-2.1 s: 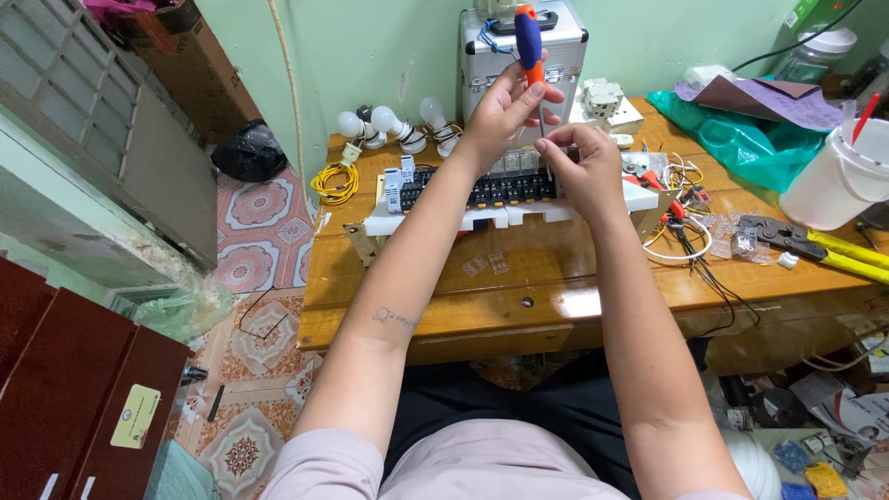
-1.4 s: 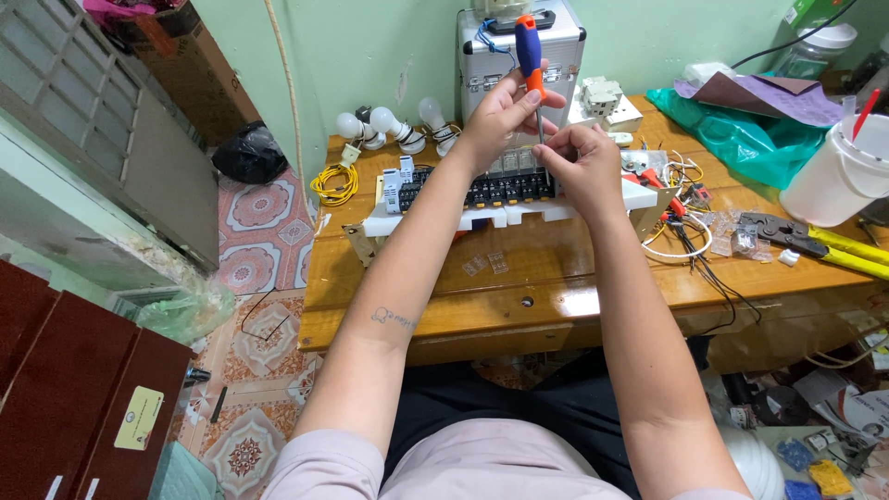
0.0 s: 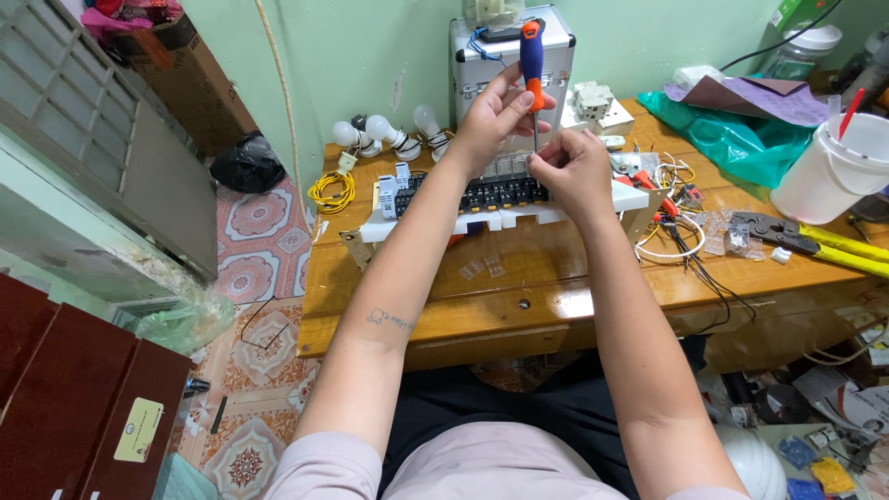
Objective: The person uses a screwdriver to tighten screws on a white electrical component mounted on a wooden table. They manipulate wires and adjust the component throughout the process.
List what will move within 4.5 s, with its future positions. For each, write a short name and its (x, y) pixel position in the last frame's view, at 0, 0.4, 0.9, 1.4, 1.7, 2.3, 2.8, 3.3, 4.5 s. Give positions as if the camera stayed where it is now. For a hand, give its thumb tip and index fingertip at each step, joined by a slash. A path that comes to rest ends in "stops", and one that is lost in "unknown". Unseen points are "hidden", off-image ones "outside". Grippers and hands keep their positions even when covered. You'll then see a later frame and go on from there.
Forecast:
left hand: (532, 94)/(535, 62) (547, 105)/(523, 94) (536, 40)/(548, 4) (560, 43)/(529, 40) (536, 35)/(545, 14) (563, 21)/(520, 44) (573, 29)/outside (555, 57)/(532, 8) (524, 65)/(517, 14)
right hand: (532, 158)/(548, 168) (519, 157)/(538, 164) (523, 157)/(547, 168) (523, 149)/(543, 160) (526, 152)/(542, 165) (543, 136)/(546, 141) (521, 154)/(535, 154) (532, 151)/(518, 158) (524, 154)/(527, 137)

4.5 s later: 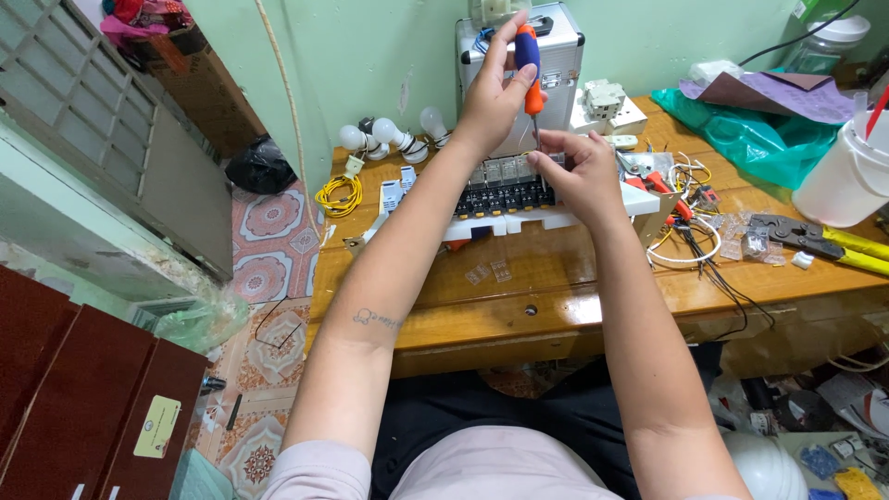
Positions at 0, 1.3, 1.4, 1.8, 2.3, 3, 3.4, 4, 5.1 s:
blue and orange screwdriver: (533, 99) (536, 98) (537, 100) (549, 97) (534, 88) (523, 85) (543, 82) (559, 77) (558, 81)
left hand: (529, 65)/(523, 13) (542, 85)/(516, 28) (543, 85)/(519, 27) (566, 99)/(538, 35) (554, 93)/(527, 33) (528, 63)/(517, 35) (553, 67)/(543, 38) (569, 65)/outside (568, 12)/(574, 14)
right hand: (531, 155)/(533, 138) (538, 157)/(529, 137) (530, 160)/(534, 140) (542, 158)/(542, 136) (582, 135)/(592, 105) (543, 225)/(560, 204) (543, 225)/(561, 203) (546, 224)/(566, 201) (546, 227)/(567, 186)

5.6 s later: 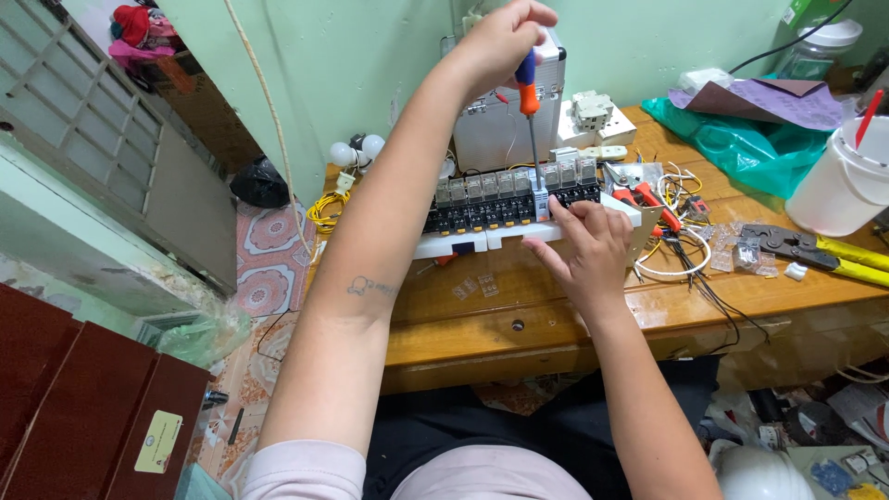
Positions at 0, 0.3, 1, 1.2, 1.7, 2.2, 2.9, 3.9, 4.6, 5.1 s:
blue and orange screwdriver: (528, 99) (528, 99) (530, 98) (533, 96) (523, 101) (522, 101) (488, 72) (525, 101) (528, 105) (536, 102)
left hand: (533, 32)/(555, 25) (557, 17)/(532, 52) (557, 42)/(536, 49) (536, 46)/(561, 22) (533, 63)/(537, 27) (530, 60)/(531, 30) (491, 14)/(466, 32) (530, 48)/(536, 22) (539, 56)/(541, 41) (557, 44)/(557, 32)
right hand: (530, 242)/(551, 201) (529, 243)/(550, 202) (529, 243)/(550, 201) (529, 243)/(550, 201) (529, 243)/(550, 201) (527, 243)/(550, 202) (524, 245)/(563, 200) (561, 222)/(554, 218) (556, 220)/(552, 215) (553, 220)/(551, 216)

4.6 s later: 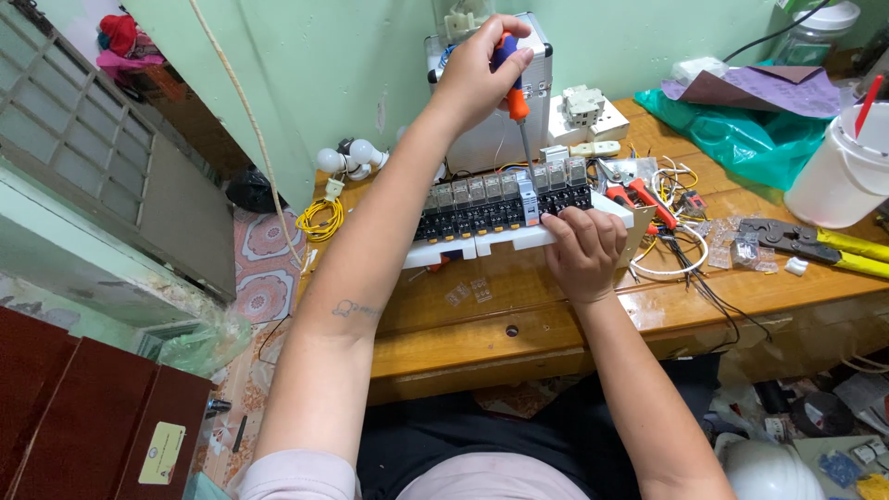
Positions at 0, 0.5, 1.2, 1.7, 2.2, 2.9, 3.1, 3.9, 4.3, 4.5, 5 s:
blue and orange screwdriver: (517, 106) (526, 102) (524, 104) (525, 103) (522, 106) (523, 107) (525, 111) (542, 100) stops
left hand: (526, 55)/(528, 39) (544, 41)/(544, 29) (522, 40)/(541, 35) (540, 53)/(549, 31) (552, 67)/(539, 18) (547, 67)/(535, 8) (542, 61)/(532, 28) (564, 66)/outside (558, 69)/(539, 2) (557, 67)/outside (559, 73)/(541, 30)
right hand: (551, 223)/(546, 218) (548, 223)/(545, 219) (546, 225)/(547, 220) (550, 226)/(547, 220) (549, 225)/(546, 222) (549, 227)/(547, 221) (549, 229)/(546, 224) (546, 184)/(548, 177) (545, 188)/(552, 176) (545, 185)/(551, 175) (555, 178)/(557, 181)

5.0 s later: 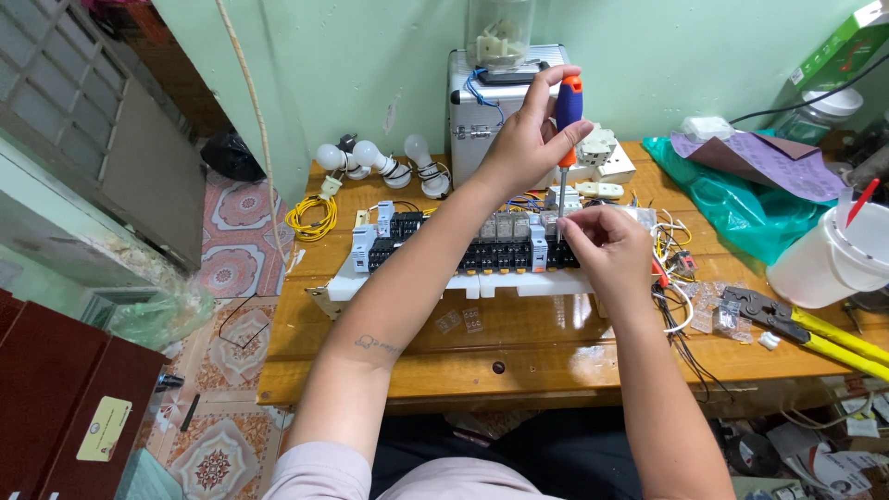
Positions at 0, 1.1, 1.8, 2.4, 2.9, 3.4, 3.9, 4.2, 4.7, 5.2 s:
left hand: (588, 125)/(577, 78) (577, 120)/(576, 64) (569, 122)/(570, 67) (581, 123)/(567, 57) (577, 123)/(567, 62) (574, 122)/(566, 60) (575, 125)/(571, 64) (591, 131)/(584, 69) (573, 116)/(565, 52) (574, 111)/(567, 71)
right hand: (564, 223)/(565, 226) (562, 186)/(546, 189) (566, 190)/(548, 183) (564, 190)/(552, 180) (561, 199)/(563, 190) (562, 195)/(564, 187) (560, 199)/(564, 191) (558, 199)/(569, 197) (565, 194)/(547, 189) (560, 197)/(557, 195)

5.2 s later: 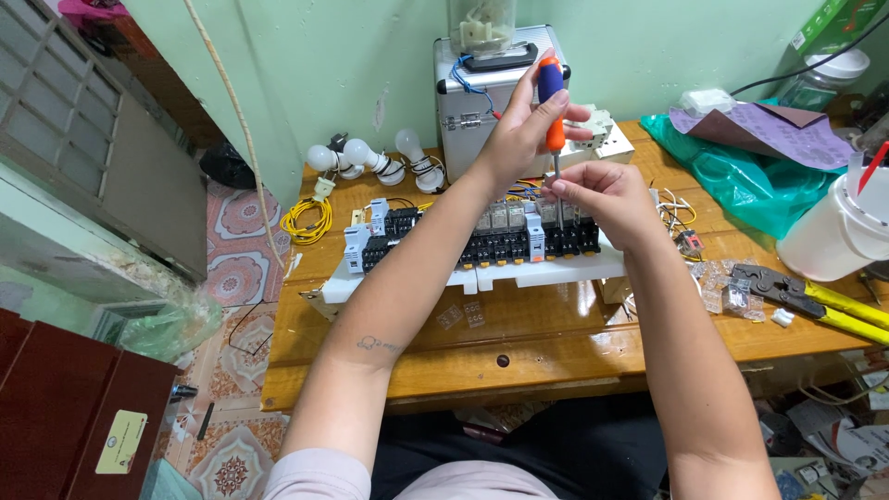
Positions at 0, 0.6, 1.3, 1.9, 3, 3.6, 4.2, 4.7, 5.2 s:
blue and orange screwdriver: (554, 136) (561, 134) (564, 136) (559, 132) (578, 132) (575, 135) (577, 136) (567, 140) (580, 136)
left hand: (561, 95)/(552, 54) (564, 105)/(553, 50) (574, 117)/(552, 53) (566, 112)/(545, 51) (605, 130)/(579, 48) (588, 101)/(585, 50) (596, 89)/(602, 30) (599, 101)/(576, 74) (592, 86)/(616, 65)
right hand: (553, 185)/(551, 183) (554, 184)/(548, 186) (554, 184)/(546, 193) (560, 182)/(550, 184) (557, 179)/(563, 191) (557, 180)/(556, 183) (561, 183)/(579, 178) (561, 182)/(568, 182) (567, 177)/(579, 183)

